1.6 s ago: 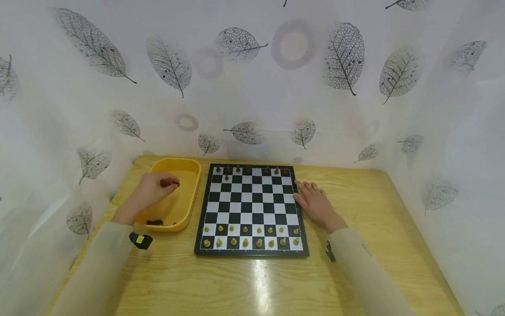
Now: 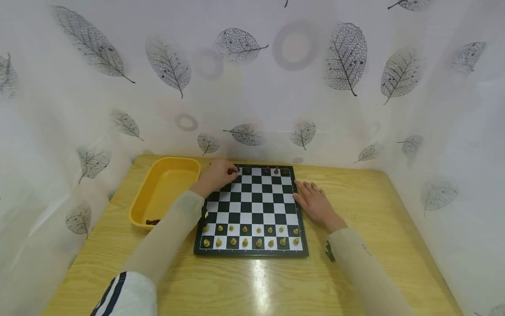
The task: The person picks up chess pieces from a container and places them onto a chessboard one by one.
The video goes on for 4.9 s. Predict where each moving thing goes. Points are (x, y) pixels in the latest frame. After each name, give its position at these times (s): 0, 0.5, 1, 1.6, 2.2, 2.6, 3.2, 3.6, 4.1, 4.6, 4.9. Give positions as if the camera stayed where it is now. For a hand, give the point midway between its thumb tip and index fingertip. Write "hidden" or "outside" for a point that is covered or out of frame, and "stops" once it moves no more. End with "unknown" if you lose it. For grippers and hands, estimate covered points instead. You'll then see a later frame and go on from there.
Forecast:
left hand: (237, 174) (239, 176) (238, 177) (238, 177) (219, 163) (191, 176) (165, 217) (160, 223) (165, 221) (170, 210) (171, 204)

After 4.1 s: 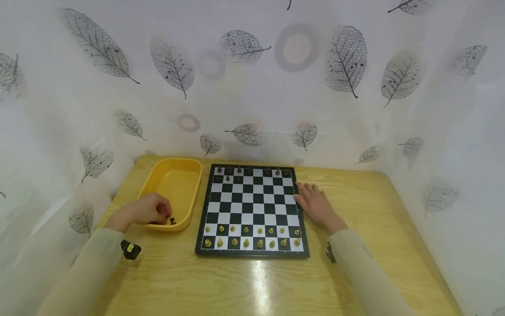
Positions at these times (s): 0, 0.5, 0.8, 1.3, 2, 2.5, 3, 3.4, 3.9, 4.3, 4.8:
dark brown chess pawn: hidden (170, 205) (172, 200) (175, 190) (191, 176) (212, 170) (235, 169) (244, 174) (248, 177) stops
left hand: (167, 220) (172, 209) (173, 203) (176, 191) (192, 177) (213, 170) (236, 170) (246, 175) (250, 178) stops

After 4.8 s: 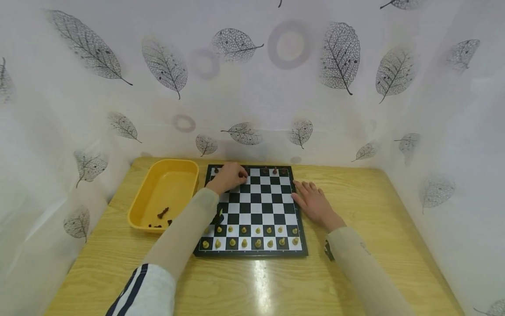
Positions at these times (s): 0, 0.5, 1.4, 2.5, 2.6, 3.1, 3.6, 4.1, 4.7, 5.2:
tall dark brown chess king: (163, 213) (163, 213) (163, 213) (163, 213) (163, 213) (162, 213) (163, 211) (165, 204) (166, 186) (185, 178)
left hand: (247, 178) (247, 178) (223, 162) (167, 192) (165, 194) (163, 209) (165, 215) (167, 207) (170, 189) (189, 179)

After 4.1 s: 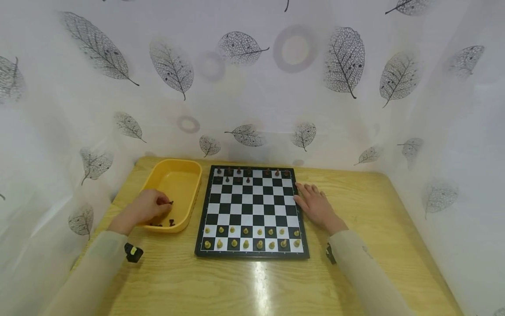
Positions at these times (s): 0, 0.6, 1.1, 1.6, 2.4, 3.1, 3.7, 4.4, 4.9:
tall dark brown chess king: (168, 204) (170, 185) (189, 178) (217, 168) (247, 161) (254, 161) (256, 165) stops
left hand: (170, 207) (173, 189) (192, 179) (221, 171) (251, 164) (258, 163) (258, 168) stops

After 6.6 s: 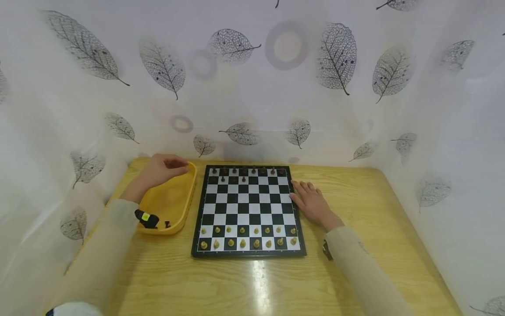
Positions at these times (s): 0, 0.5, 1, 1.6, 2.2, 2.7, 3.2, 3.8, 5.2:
dark brown chess pawn: hidden hidden hidden (168, 220) (170, 209) (172, 204) (169, 190) (175, 182) (231, 169)
dark brown chess pawn: hidden hidden hidden hidden hidden (169, 210) (177, 201) stops
left hand: (187, 168) (169, 195) (166, 221) (170, 225) (173, 212) (174, 206) (171, 189) (176, 183) (232, 172)

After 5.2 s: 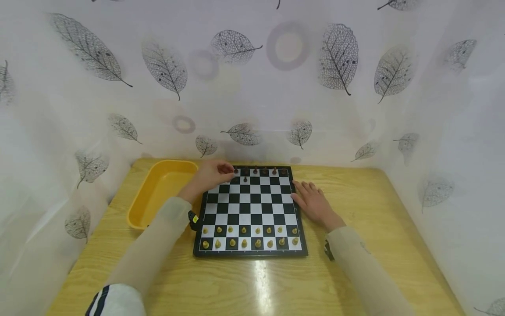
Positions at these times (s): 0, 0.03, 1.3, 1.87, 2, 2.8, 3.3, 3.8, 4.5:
dark brown chess pawn: (233, 171) (234, 171) (256, 174) (256, 177) stops
left hand: (234, 174) (235, 174) (257, 175) (257, 178) (257, 178) (257, 179) (256, 176) (233, 160) (180, 178)

